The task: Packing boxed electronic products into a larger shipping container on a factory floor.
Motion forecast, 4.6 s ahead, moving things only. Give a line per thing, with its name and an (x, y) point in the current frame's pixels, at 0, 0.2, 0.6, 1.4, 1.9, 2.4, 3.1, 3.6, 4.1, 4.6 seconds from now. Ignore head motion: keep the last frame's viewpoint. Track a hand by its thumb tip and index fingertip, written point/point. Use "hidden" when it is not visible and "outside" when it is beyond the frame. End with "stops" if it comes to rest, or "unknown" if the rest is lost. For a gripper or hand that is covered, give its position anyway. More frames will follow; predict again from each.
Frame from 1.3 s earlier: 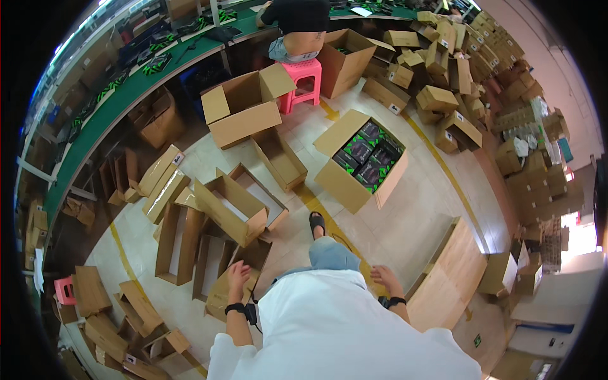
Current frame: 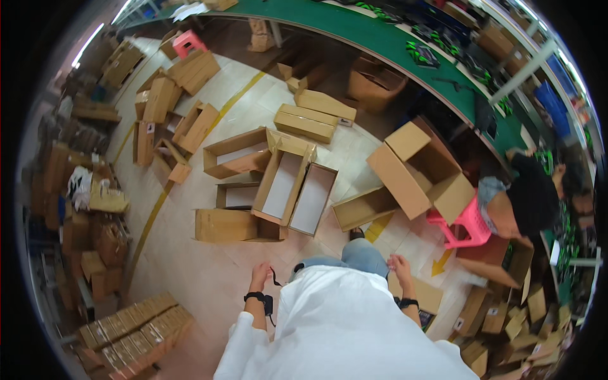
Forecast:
left hand: (266, 263)/(269, 263) (291, 262)/(293, 261) (300, 295)/(304, 296) (227, 236)/(232, 236) (222, 169)/(226, 170) (268, 182)/(272, 186) (235, 169)/(238, 171) (245, 114)/(248, 115) (324, 170)/(326, 172) (325, 224)/(327, 223)
right hand: (393, 257)/(389, 256) (409, 252)/(405, 254) (416, 205)/(414, 207) (368, 148)/(366, 151) (374, 175)/(372, 180) (346, 84)/(344, 87) (330, 70)/(329, 74) (358, 98)/(356, 101) (294, 62)/(294, 66) (274, 137)/(277, 138)

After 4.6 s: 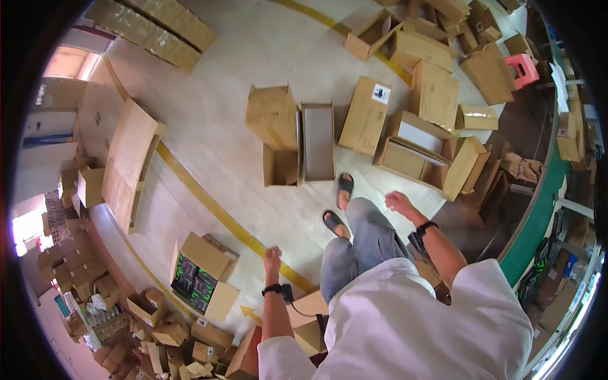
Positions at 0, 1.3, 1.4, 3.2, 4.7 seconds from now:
bunch of long open cardboard boxes: (290, 138) (288, 115) (294, 114) (449, 157) (485, 126)
left hand: (275, 249)/(278, 248) (223, 185)/(222, 186) (222, 186)/(221, 187) outside (523, 61)/(522, 63)
right hand: (384, 197)/(384, 199) (297, 150)/(302, 144) (299, 150)/(304, 143) (426, 134)/(425, 140) (483, 99)/(476, 103)

